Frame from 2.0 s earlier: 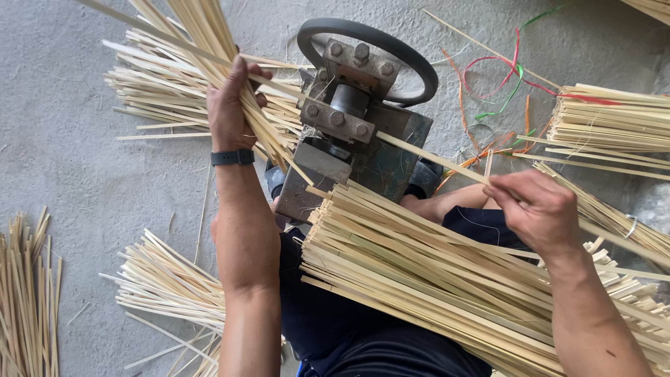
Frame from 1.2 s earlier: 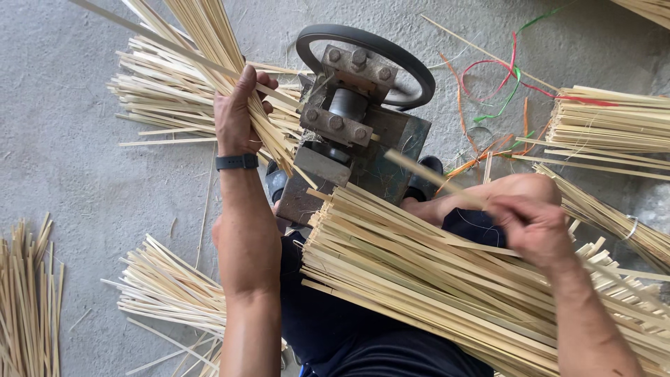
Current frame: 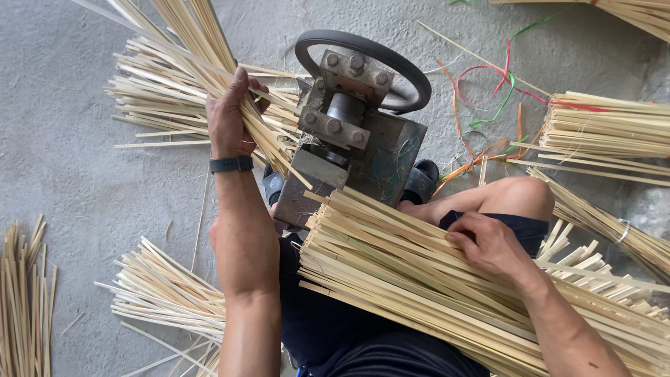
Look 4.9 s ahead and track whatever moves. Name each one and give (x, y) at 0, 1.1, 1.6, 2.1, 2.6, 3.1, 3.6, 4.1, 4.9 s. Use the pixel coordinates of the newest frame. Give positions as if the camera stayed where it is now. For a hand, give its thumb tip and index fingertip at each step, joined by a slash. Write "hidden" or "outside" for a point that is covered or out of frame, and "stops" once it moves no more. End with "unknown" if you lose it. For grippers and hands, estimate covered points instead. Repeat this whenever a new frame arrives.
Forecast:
thick bunch of bamboo strips: (218, 71) (225, 76) (212, 71) (179, 75) (216, 73) (211, 68) (182, 66) (208, 69) (144, 50)
single bamboo strip: (513, 257) (405, 154) (140, 44) hidden hidden hidden hidden hidden hidden
single bamboo strip: hidden hidden hidden (513, 200) (362, 135) hidden hidden hidden hidden
single bamboo strip: hidden hidden hidden hidden hidden hidden (500, 215) (500, 196) hidden
left hand: (239, 69)/(244, 74) (254, 77)/(251, 76) (236, 76)/(235, 77) (221, 74)/(212, 75) (256, 80)/(238, 63) (235, 71)/(231, 62) (218, 78)/(205, 63) (256, 90)/(229, 67) (213, 77)/(214, 63)
right hand: (449, 234)/(449, 230) (435, 222)/(436, 209) (456, 230)/(457, 215) (506, 196)/(504, 195) (446, 232)/(446, 219) (460, 244)/(460, 228) (500, 217)/(501, 209) (475, 202)/(477, 186) (513, 192)/(514, 191)

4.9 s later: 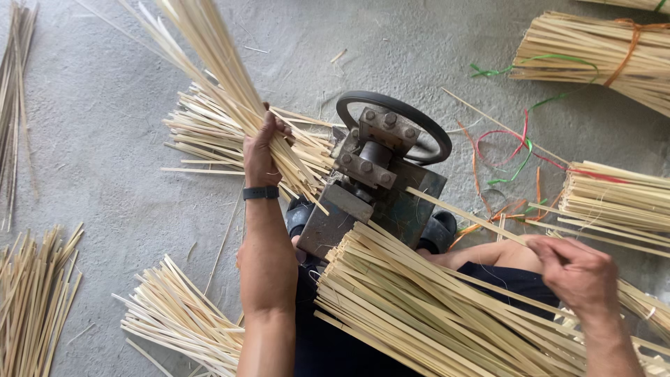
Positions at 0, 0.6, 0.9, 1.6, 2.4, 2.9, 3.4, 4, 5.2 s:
thick bunch of bamboo strips: (239, 96) (252, 88) (260, 98) (133, 325) (196, 308) stops
thin bunch of bamboo strips: hidden hidden hidden hidden hidden hidden hidden (303, 152) (232, 102)
large bundle of bamboo strips: (455, 319) (455, 319) (406, 314) (400, 301) (417, 319) (453, 321) (463, 324) stops
single bamboo strip: (534, 246) (388, 181) hidden hidden hidden hidden hidden hidden hidden
single bamboo strip: hidden hidden hidden hidden hidden hidden (506, 258) (461, 237) hidden
left hand: (269, 116)/(269, 104) (296, 122)/(283, 108) (297, 112)/(288, 99) (183, 329)/(146, 342) (237, 220)/(212, 209) (285, 183)/(267, 174) (296, 163)/(299, 160) (296, 143)/(300, 142) (258, 131)/(267, 125)
right hand: (531, 244)/(531, 242) (479, 238)/(489, 230) (442, 279)/(444, 267) (438, 269)/(440, 261) (451, 284)/(452, 275) (431, 333)/(445, 316) (491, 242)/(500, 251) (446, 237)/(453, 228) (507, 248)/(508, 244)

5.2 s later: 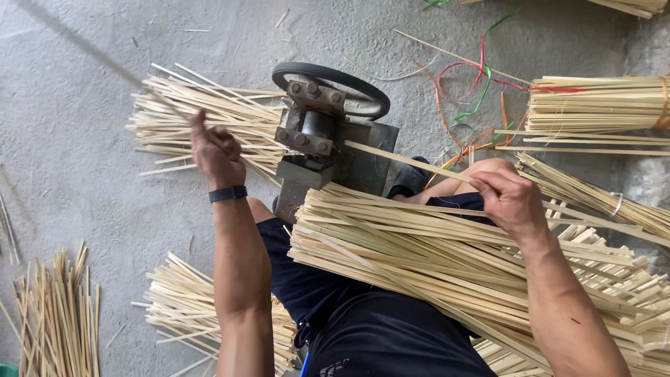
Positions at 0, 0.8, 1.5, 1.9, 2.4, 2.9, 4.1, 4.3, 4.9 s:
thin bunch of bamboo strips: (157, 96) (196, 100) (205, 102) (177, 107) (211, 101) (151, 108) (131, 134) (181, 104) (174, 113)
single bamboo strip: (492, 186) (123, 95) hidden hidden hidden hidden hidden hidden hidden
single bamboo strip: hidden (482, 198) (265, 129) hidden hidden hidden hidden hidden hidden
single bamboo strip: hidden hidden hidden (477, 178) (254, 123) hidden hidden hidden hidden
single bamboo strip: hidden hidden hidden hidden hidden hidden hidden (487, 215) (421, 168)
left hand: (194, 121)/(205, 113) (221, 113)/(235, 110) (231, 110)/(240, 118) (192, 110)/(206, 109) (232, 111)/(240, 119) (174, 121)/(195, 115) (155, 136)/(162, 126) (209, 113)/(217, 117) (196, 121)/(205, 121)
right hand: (469, 179)/(469, 175) (470, 198)/(471, 194) (429, 211)/(432, 207) (460, 171)/(462, 169) (427, 215)/(429, 212) (431, 172)/(437, 172) (414, 213)/(416, 199) (444, 208)/(444, 203) (406, 199)/(407, 187)

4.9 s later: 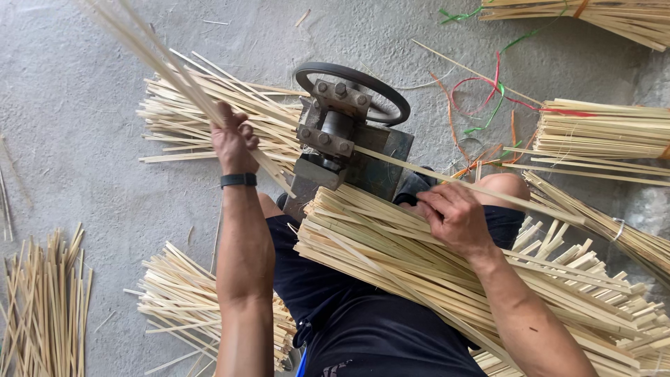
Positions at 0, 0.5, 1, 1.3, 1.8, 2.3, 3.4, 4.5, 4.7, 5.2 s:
thin bunch of bamboo strips: (199, 96) (235, 89) (189, 97) (202, 98) (220, 97) (238, 90) (247, 96) (225, 89) (209, 91) (246, 91)
single bamboo strip: (440, 176) (161, 63) hidden hidden hidden hidden hidden hidden hidden hidden
single bamboo strip: hidden hidden (488, 224) (488, 220) (494, 195) (245, 104) hidden hidden hidden hidden
single bamboo strip: hidden hidden hidden hidden hidden hidden hidden (500, 214) (490, 190) (337, 132)
left hand: (220, 107)/(227, 109) (250, 96)/(258, 105) (205, 112)/(218, 104) (217, 113)/(229, 106) (255, 110)/(251, 109) (256, 97)/(264, 106) (268, 101)/(272, 103) (242, 92)/(251, 96) (225, 96)/(238, 99) (262, 96)/(267, 100)
right hand: (422, 206)/(424, 193) (437, 224)/(437, 222) (442, 221)/(441, 217) (451, 220)/(458, 216) (452, 188)/(450, 180) (445, 230)/(446, 226) (409, 249)/(424, 194) (462, 199)/(463, 190) (450, 183)/(453, 174) (425, 207)/(427, 200)

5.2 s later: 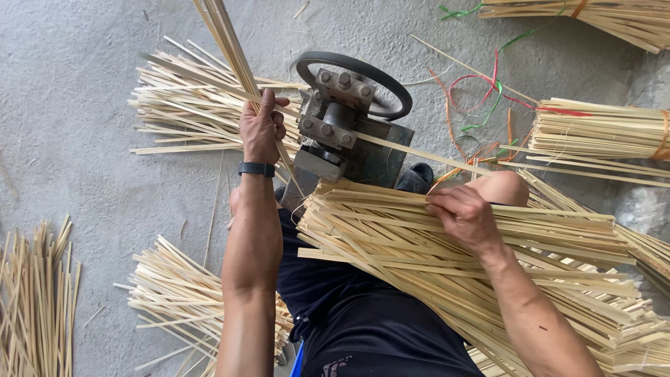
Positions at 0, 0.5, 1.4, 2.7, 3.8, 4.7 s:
thin bunch of bamboo strips: (249, 86) (215, 82) (217, 83) (210, 80) (209, 83) (218, 82)
single bamboo strip: (466, 205) (495, 191) (166, 58) hidden hidden hidden
left hand: (266, 91)/(271, 96) (231, 86)/(240, 91) (232, 83)/(239, 88) (228, 84)/(235, 89) (227, 86)/(233, 92) (237, 87)/(241, 93)
right hand: (427, 207)/(429, 199) (431, 174)/(434, 166) (446, 212)/(455, 207) (455, 173)/(458, 173) (428, 169)/(433, 164) (447, 205)/(444, 195)

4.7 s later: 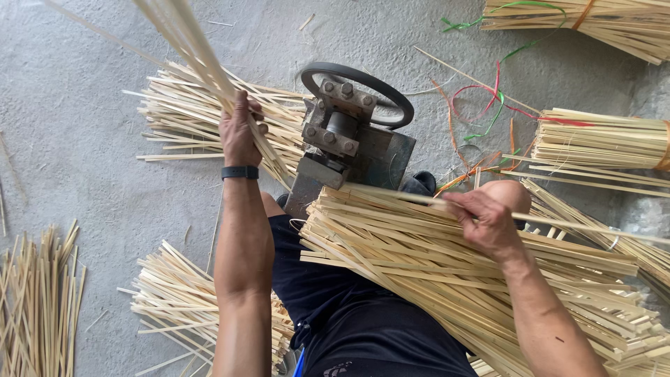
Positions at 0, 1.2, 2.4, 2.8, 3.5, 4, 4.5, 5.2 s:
thin bunch of bamboo strips: (222, 88) (211, 87) (203, 88) (244, 93) (227, 90) (231, 89) (243, 89) (236, 86)
single bamboo strip: hidden hidden (495, 211) (490, 194) (150, 66) hidden hidden hidden
single bamboo strip: hidden hidden hidden hidden (476, 213) (477, 192) (196, 73) hidden
single bamboo strip: hidden hidden hidden hidden hidden hidden (474, 215) (380, 150)
left hand: (240, 93)/(244, 99) (227, 91)/(233, 95) (221, 93)/(224, 97) (270, 104)/(266, 101) (242, 95)/(246, 98) (266, 105)/(258, 100) (264, 98)/(264, 96) (265, 104)/(261, 102)
right hand: (447, 210)/(444, 201) (465, 191)/(466, 188) (467, 209)/(463, 200) (422, 195)/(419, 186) (455, 215)/(456, 207) (427, 207)/(426, 193) (447, 218)/(450, 209) (431, 215)/(433, 209)

